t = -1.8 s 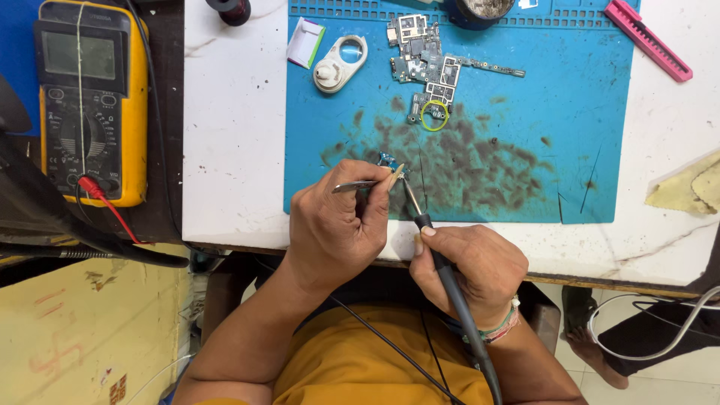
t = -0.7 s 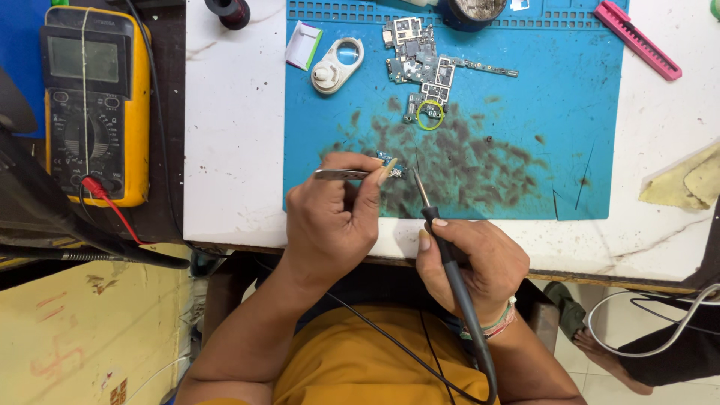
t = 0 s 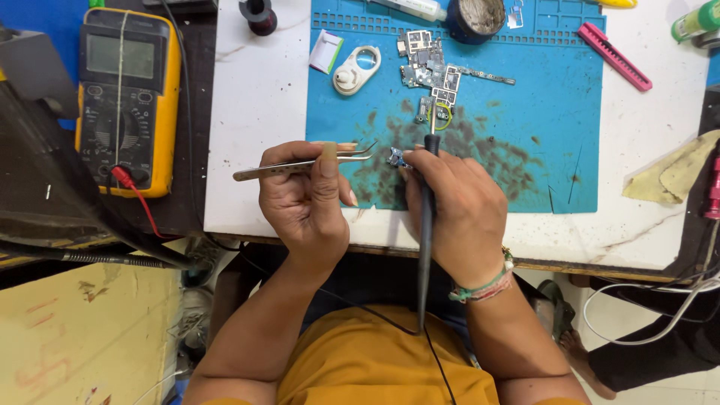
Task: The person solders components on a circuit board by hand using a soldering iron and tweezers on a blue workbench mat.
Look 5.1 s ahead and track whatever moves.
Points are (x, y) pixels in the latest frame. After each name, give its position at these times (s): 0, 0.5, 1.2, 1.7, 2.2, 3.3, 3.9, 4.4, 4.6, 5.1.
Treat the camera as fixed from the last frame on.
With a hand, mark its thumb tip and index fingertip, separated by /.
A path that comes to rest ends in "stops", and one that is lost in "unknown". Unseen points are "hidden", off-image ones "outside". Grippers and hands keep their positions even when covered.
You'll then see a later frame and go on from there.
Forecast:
soldering iron: (428, 202) (425, 199) (493, 230) (470, 239) (462, 242) (460, 247) stops
metal tweezers: (304, 165) (287, 172) (356, 177) (375, 179) stops
small blue circuit board: (399, 159) (393, 164) (395, 177) (403, 169) (404, 170) stops
left hand: (331, 159)/(319, 150) (310, 165)/(298, 156) (381, 173)/(375, 172) (397, 174)/(389, 168) stops
right hand: (412, 175)/(411, 155) (412, 174)/(407, 160) (472, 206)/(476, 157) (443, 213)/(454, 200) (435, 216)/(445, 205) stops

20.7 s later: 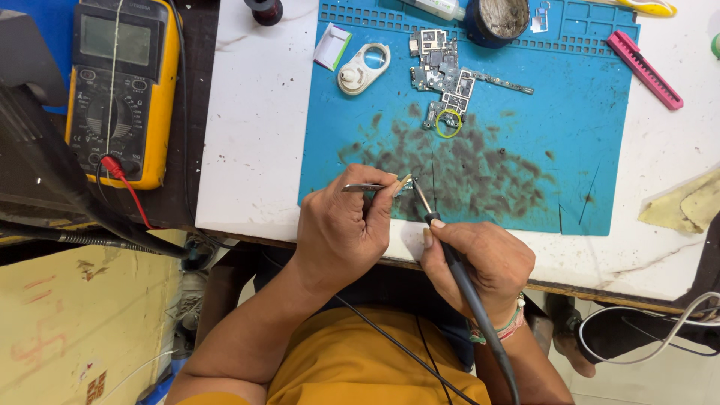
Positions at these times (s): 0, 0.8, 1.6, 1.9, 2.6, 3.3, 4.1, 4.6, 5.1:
soldering iron: (456, 267) (459, 269) (438, 288) (376, 244) (373, 225) (373, 225) (383, 226) (383, 225) (389, 236)
metal tweezers: (372, 187) (360, 183) (322, 159) stops
left hand: (393, 185)/(384, 181) (390, 182)/(380, 176) (444, 300)/(438, 291) (376, 241)/(391, 243) (381, 217)/(376, 235) (381, 219)/(378, 233) (392, 224)/(383, 237) (396, 228)/(370, 247) (403, 242)/(386, 255)
right hand: (431, 234)/(437, 224) (435, 231)/(446, 223) (410, 273)/(438, 248) (472, 351)/(473, 316) (506, 313)/(517, 300) (498, 360)/(500, 328) (517, 313)/(533, 295) (512, 300)/(541, 279) (502, 261)/(559, 257)

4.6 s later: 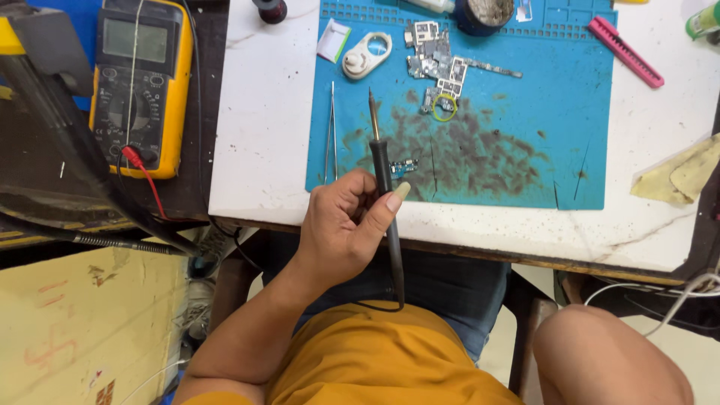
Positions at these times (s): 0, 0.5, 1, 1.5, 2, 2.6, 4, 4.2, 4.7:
soldering iron: (386, 196) (393, 205) (453, 229) (492, 217) (469, 231) (446, 193) (465, 235) stops
metal tweezers: (332, 132) (332, 132) (332, 132) (339, 130) (333, 131) (335, 170) (369, 166) (371, 165) (363, 165)
small blue circuit board: (403, 168) (403, 168) (403, 168) (403, 168) (403, 168) (403, 168) (398, 156) stops
left hand: (399, 197)/(374, 218) (406, 209)/(390, 224) (451, 233)/(451, 242) (356, 152)/(331, 121) (335, 150)/(333, 133) (357, 173)/(348, 158) (389, 175)/(382, 166) (390, 174)/(381, 164) (382, 171)/(380, 159)
right hand: (510, 270)/(535, 245) (498, 226)/(551, 211) (450, 244)/(475, 213) (489, 223)/(500, 201) (457, 220)/(464, 203) (427, 188)/(425, 168) (448, 216)/(455, 203) stops

